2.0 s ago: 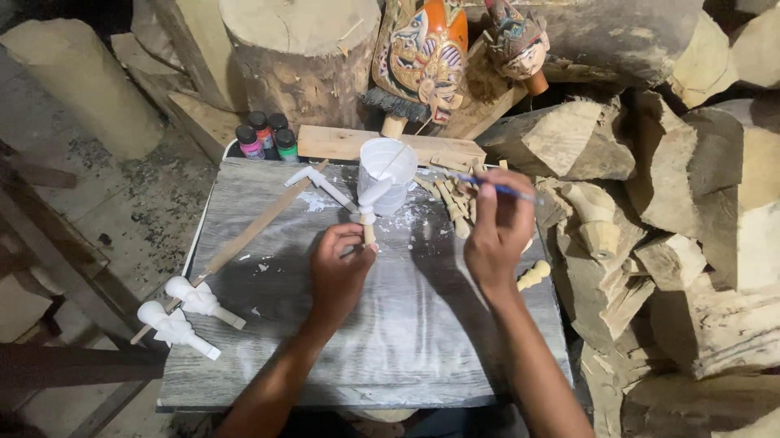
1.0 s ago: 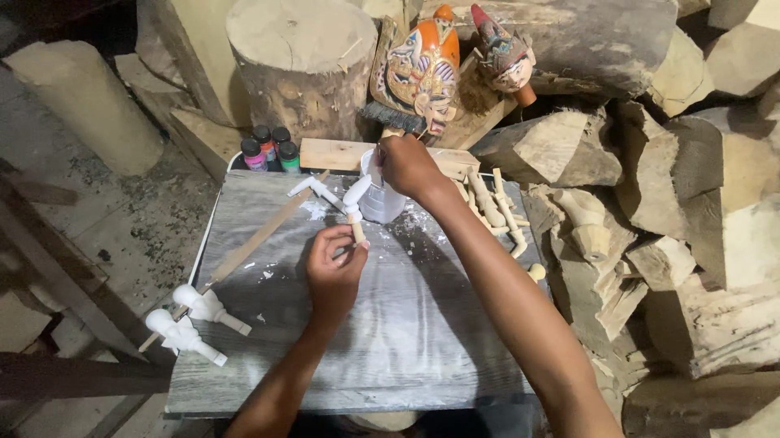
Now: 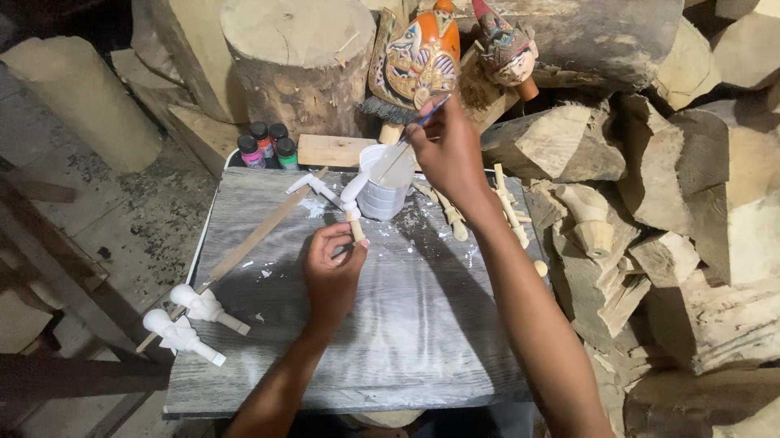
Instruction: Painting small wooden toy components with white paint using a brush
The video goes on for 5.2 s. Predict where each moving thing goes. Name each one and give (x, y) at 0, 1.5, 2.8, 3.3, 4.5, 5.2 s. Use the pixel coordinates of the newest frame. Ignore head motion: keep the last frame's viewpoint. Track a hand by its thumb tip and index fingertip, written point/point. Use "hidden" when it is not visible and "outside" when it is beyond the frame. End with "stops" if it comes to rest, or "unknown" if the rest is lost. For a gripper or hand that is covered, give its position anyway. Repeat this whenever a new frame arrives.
thin blue paintbrush: (414, 127) (450, 219) (452, 226) stops
half-painted wooden puppet leg: (352, 212) (389, 218) stops
left hand: (365, 243)/(349, 229) (394, 253)/(382, 230) (395, 257)/(382, 233) stops
right hand: (414, 128)/(424, 113) (450, 220)/(472, 216) (448, 225)/(467, 229) (451, 226)/(470, 230) stops

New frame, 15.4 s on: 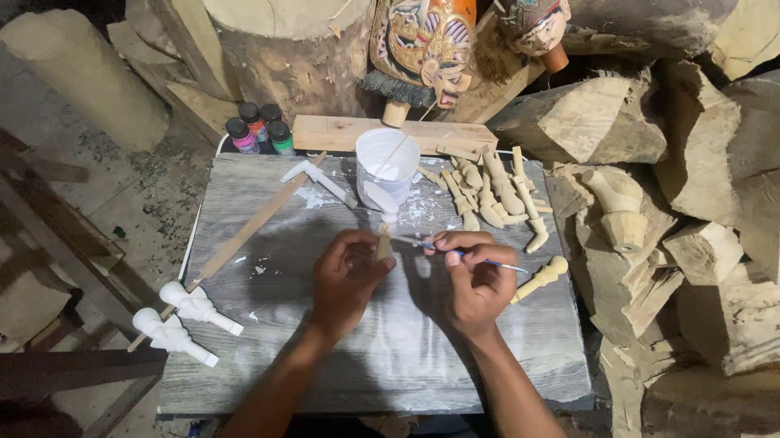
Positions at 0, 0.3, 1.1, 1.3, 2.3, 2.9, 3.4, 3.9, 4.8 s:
right hand: (451, 251)/(468, 262) (455, 249)/(471, 262) (455, 246)/(473, 258) (457, 245)/(475, 257) (467, 243)/(481, 252) (454, 243)/(471, 254) (457, 242)/(473, 251) (456, 242)/(472, 249) (460, 243)/(478, 252)

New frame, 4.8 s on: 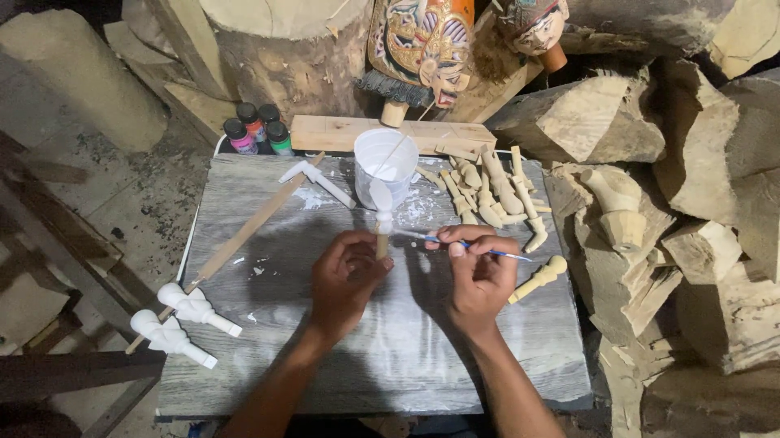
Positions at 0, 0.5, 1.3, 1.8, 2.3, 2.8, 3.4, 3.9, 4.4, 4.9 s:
right hand: (459, 243)/(477, 252) (457, 243)/(475, 251) (457, 243)/(473, 251) (455, 245)/(473, 252) (454, 240)/(471, 248) (454, 241)/(468, 251) (455, 245)/(467, 256) (454, 242)/(468, 251) (443, 241)/(457, 250) (446, 242)/(458, 251)

